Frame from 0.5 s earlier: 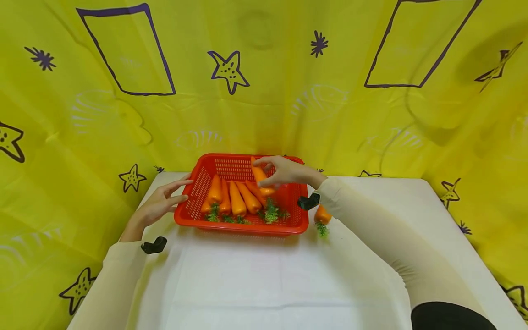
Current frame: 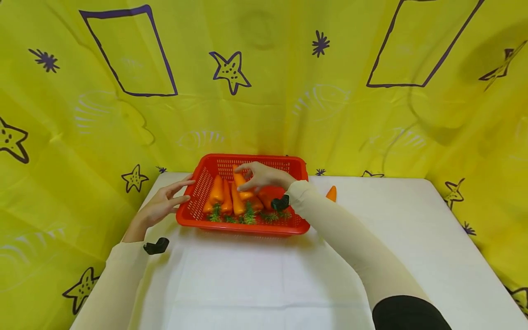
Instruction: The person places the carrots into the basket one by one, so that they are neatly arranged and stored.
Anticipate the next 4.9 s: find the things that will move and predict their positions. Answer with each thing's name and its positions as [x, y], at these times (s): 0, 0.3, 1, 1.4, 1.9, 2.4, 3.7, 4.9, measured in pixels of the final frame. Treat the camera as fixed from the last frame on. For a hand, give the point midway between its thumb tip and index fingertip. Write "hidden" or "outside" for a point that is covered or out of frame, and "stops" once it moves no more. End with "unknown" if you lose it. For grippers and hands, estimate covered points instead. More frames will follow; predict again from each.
orange toy carrot with green leaves: [243, 187] [237, 190] [232, 195] stops
orange toy carrot with green leaves: [331, 196] [331, 196] [331, 196] [331, 196] [331, 196] [331, 196] [331, 196] [333, 207]
right hand: [238, 181] [232, 184] [227, 190] [227, 190] [229, 188] [247, 181] [325, 184] [329, 202]

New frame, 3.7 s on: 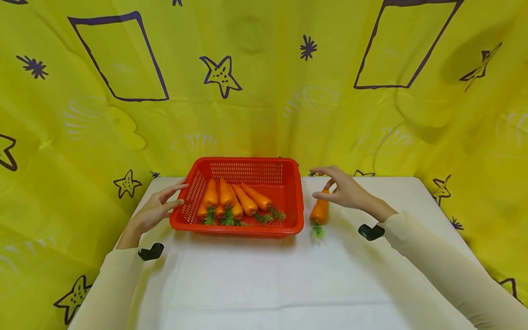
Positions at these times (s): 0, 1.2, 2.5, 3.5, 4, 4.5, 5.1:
orange toy carrot with green leaves: [321, 208] [321, 205] [324, 207] [335, 199] [336, 197] [320, 186] [285, 181]
right hand: [317, 184] [321, 202] [321, 204] [333, 196] [332, 194] [313, 182] [281, 176]

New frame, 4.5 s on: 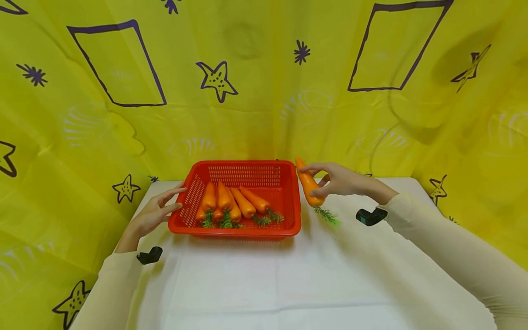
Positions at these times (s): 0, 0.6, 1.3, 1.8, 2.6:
orange toy carrot with green leaves: [310, 186] [279, 180] [255, 183] [245, 189] [238, 196]
right hand: [309, 184] [277, 178] [253, 182] [243, 187] [234, 194]

